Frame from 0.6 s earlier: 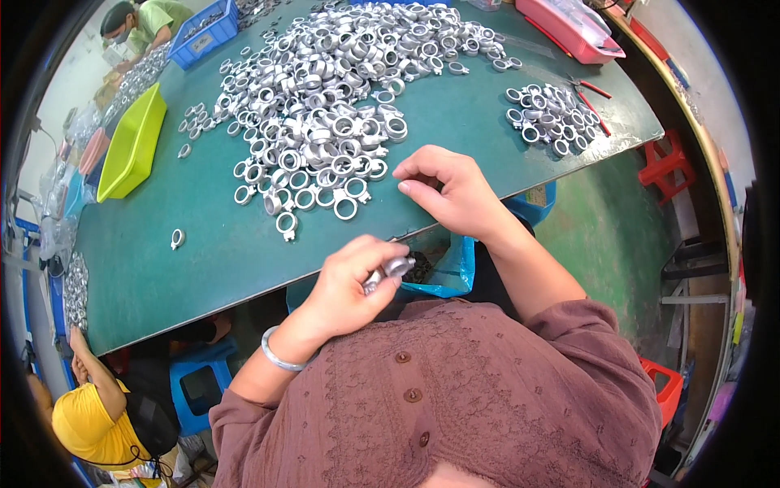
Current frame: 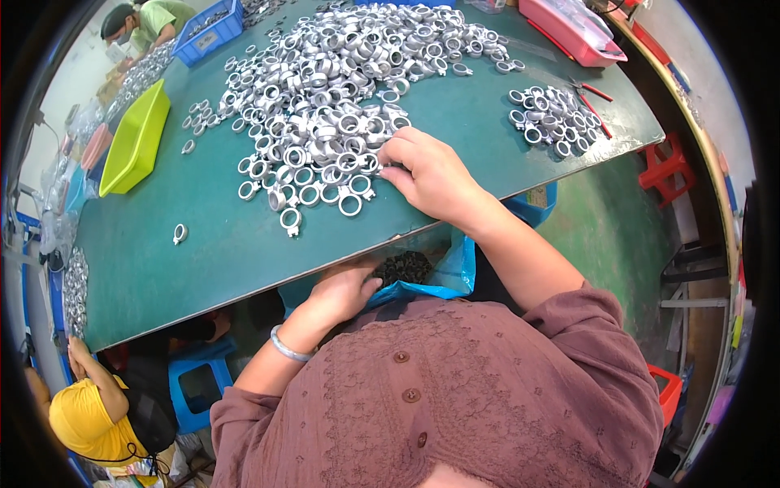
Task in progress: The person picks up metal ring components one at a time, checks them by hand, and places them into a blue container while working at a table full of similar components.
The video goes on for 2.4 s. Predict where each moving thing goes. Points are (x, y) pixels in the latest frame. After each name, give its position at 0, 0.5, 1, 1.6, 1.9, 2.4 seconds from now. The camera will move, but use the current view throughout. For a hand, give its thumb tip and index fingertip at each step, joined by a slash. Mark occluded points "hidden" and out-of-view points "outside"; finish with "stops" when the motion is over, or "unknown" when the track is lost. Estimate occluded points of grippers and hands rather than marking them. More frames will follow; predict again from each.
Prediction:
silver metal ring clamp: hidden (380, 169) (376, 233) stops
left hand: (372, 280)/(376, 256) (394, 282)/(402, 268) (354, 228)/(381, 219) (352, 234)/(382, 229) (353, 233)/(381, 231) (360, 241)/(367, 223)
right hand: (386, 173)/(386, 161) (396, 172)/(397, 163) (396, 230)/(387, 214) (393, 234)/(382, 211) (395, 230)/(385, 215) (398, 233)/(382, 220)

